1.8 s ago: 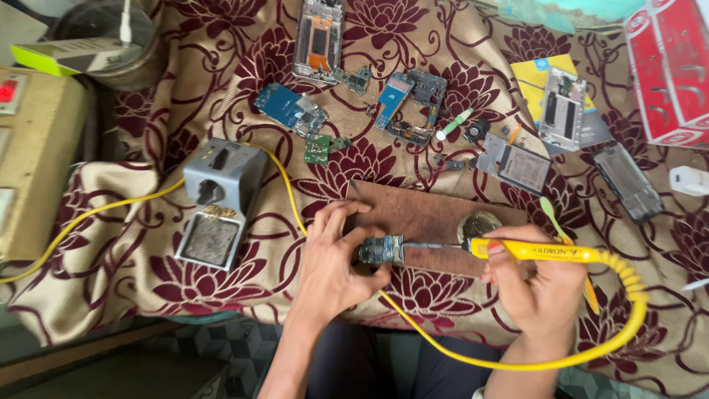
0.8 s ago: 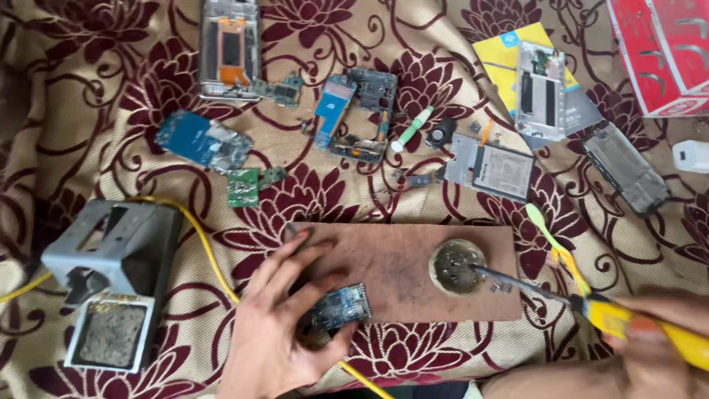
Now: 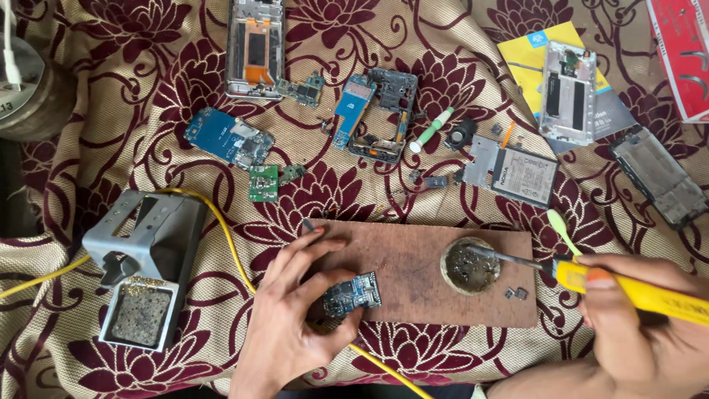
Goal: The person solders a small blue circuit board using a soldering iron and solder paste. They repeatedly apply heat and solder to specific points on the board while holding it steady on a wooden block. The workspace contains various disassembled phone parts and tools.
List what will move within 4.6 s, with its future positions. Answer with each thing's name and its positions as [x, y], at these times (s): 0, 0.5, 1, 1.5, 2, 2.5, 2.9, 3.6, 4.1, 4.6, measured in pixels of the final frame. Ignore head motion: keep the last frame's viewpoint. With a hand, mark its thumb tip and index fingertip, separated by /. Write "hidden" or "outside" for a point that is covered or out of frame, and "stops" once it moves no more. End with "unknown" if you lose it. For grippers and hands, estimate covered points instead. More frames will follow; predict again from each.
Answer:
yellow soldering iron: [574, 276] [603, 327] [484, 311] [542, 303] [550, 309] [556, 304] [571, 307] [578, 309] [572, 318] [574, 319]
small blue circuit board: [350, 295] [337, 301] stops
left hand: [352, 317]/[347, 282] [340, 322]/[334, 288] stops
right hand: [606, 273]/[606, 251] [607, 331]/[596, 299] [508, 315]/[510, 295] [582, 317]/[559, 283] [588, 326]/[556, 300] [568, 293]/[563, 291] [582, 297]/[582, 314] [593, 295]/[598, 313] [603, 321]/[579, 288] [605, 320]/[586, 289]

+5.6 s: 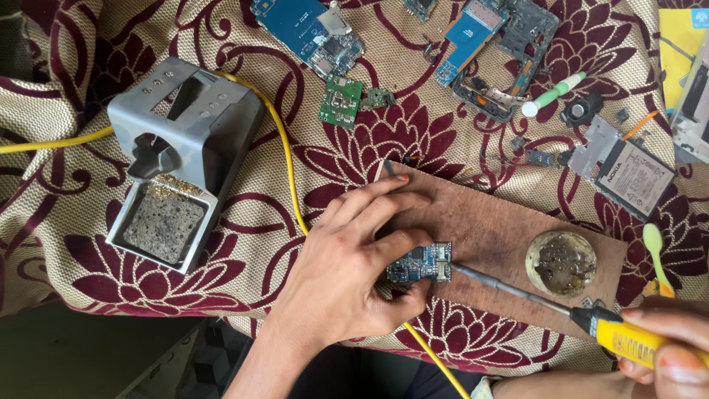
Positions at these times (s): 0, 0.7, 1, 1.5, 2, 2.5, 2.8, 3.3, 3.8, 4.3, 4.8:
yellow soldering iron: [615, 337] [619, 331] [620, 328] [620, 329] [622, 327] [627, 333] [626, 332] [637, 336] [638, 342] stops
right hand: [655, 350]/[644, 305] [650, 351]/[645, 308] [653, 354]/[648, 310] [647, 350]/[643, 311] [644, 350]/[642, 314] [643, 350]/[639, 316] [642, 350]/[638, 318] [641, 351]/[638, 322] [641, 355]/[635, 329] [643, 364]/[632, 340] [648, 372]/[635, 352]

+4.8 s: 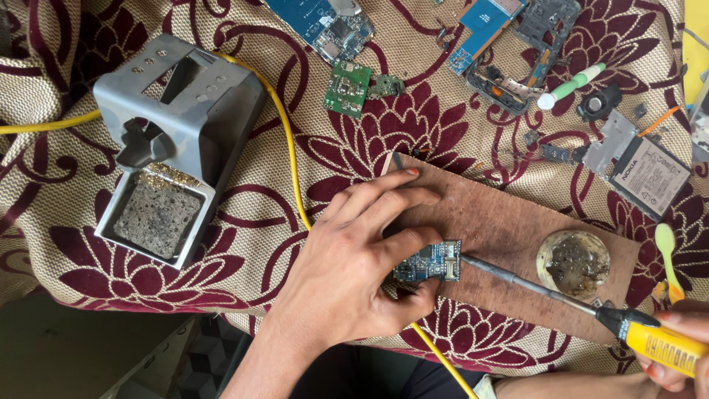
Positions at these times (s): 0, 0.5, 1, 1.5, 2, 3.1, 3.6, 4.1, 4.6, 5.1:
yellow soldering iron: [642, 338] [645, 338] [647, 344] [656, 347] [663, 352] [665, 349] [655, 381] outside [649, 390] [651, 388]
right hand: [648, 367]/[635, 347] [652, 373]/[639, 356] [656, 378]/[646, 363] [662, 381]/[654, 368] [668, 383]/[661, 371] [664, 383]/[658, 371] outside/[665, 390] outside/[661, 398] [655, 395]/[654, 391] [654, 388]/[655, 386]

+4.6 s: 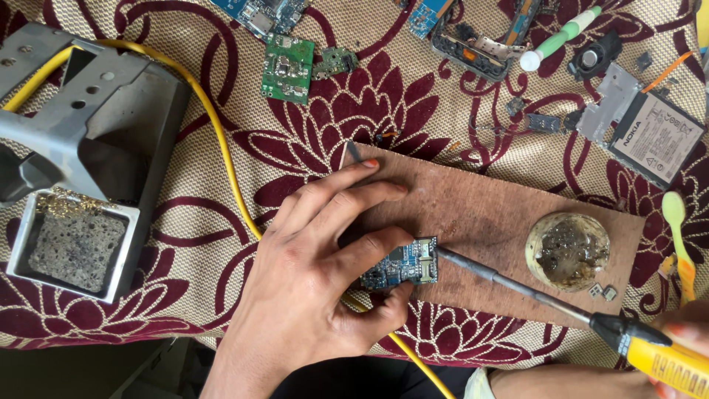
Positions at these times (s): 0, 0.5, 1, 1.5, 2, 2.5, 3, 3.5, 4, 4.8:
yellow soldering iron: [646, 356] [648, 355] [694, 339] [650, 329] outside outside [605, 327] [599, 296] [603, 296] [599, 291]
small blue circuit board: [399, 264] [398, 266] [398, 271] [409, 285] [404, 263] [403, 262] [401, 276] [402, 268] stops
left hand: [392, 295]/[403, 245] [392, 297]/[404, 248] [394, 300]/[402, 251] [399, 310]/[410, 267] [398, 293]/[406, 245] [395, 291]/[402, 245] [397, 305]/[409, 254] [397, 298]/[407, 249] [392, 295]/[406, 249] [390, 296]/[407, 247]
right hand: [652, 361]/[651, 357] [651, 354]/[653, 352] [640, 339]/[642, 340] [671, 257]/[660, 255] outside outside [649, 287]/[623, 274] [656, 283]/[630, 273] [661, 286]/[633, 273] [661, 286]/[633, 272]

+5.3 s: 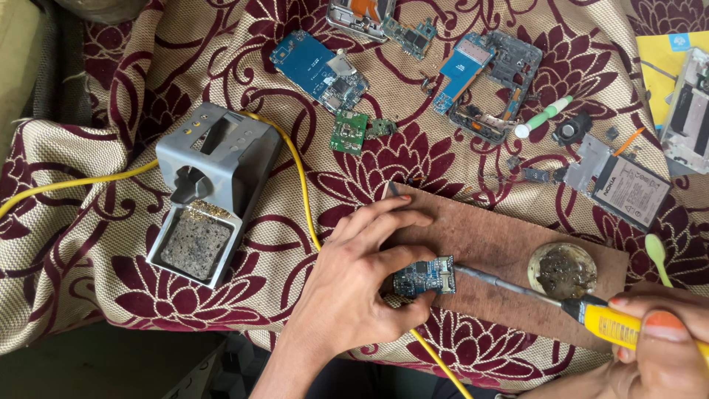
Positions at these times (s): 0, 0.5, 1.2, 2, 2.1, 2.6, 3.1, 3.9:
yellow soldering iron: [602, 320] [606, 325] [608, 324] [609, 323] [613, 327] [609, 329] [607, 325] [612, 331]
right hand: [651, 313]/[627, 304] [656, 315]/[632, 307] [657, 321]/[637, 308] [659, 314]/[637, 305] [653, 319]/[635, 308] [660, 327]/[636, 311] [669, 318]/[642, 308] [658, 329]/[643, 309]

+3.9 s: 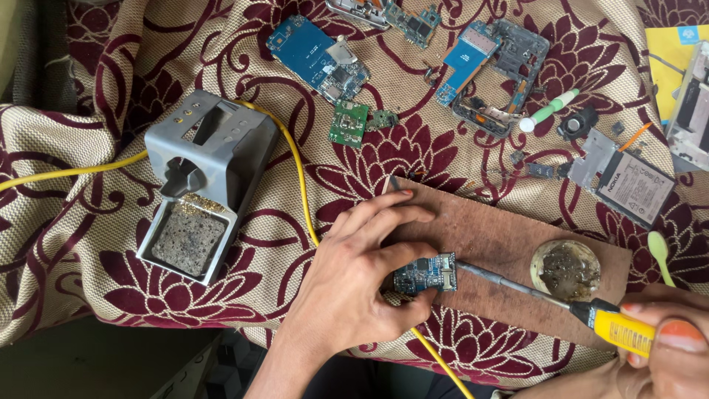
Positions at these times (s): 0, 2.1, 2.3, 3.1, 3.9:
yellow soldering iron: [612, 326] hidden outside [699, 384] [665, 348]
small blue circuit board: [424, 274] [426, 276] [441, 282] [416, 285] [423, 282]
left hand: [417, 297]/[428, 261] [426, 310]/[433, 263] [441, 301]/[438, 245] [369, 227]/[359, 238] [436, 330]/[429, 268]

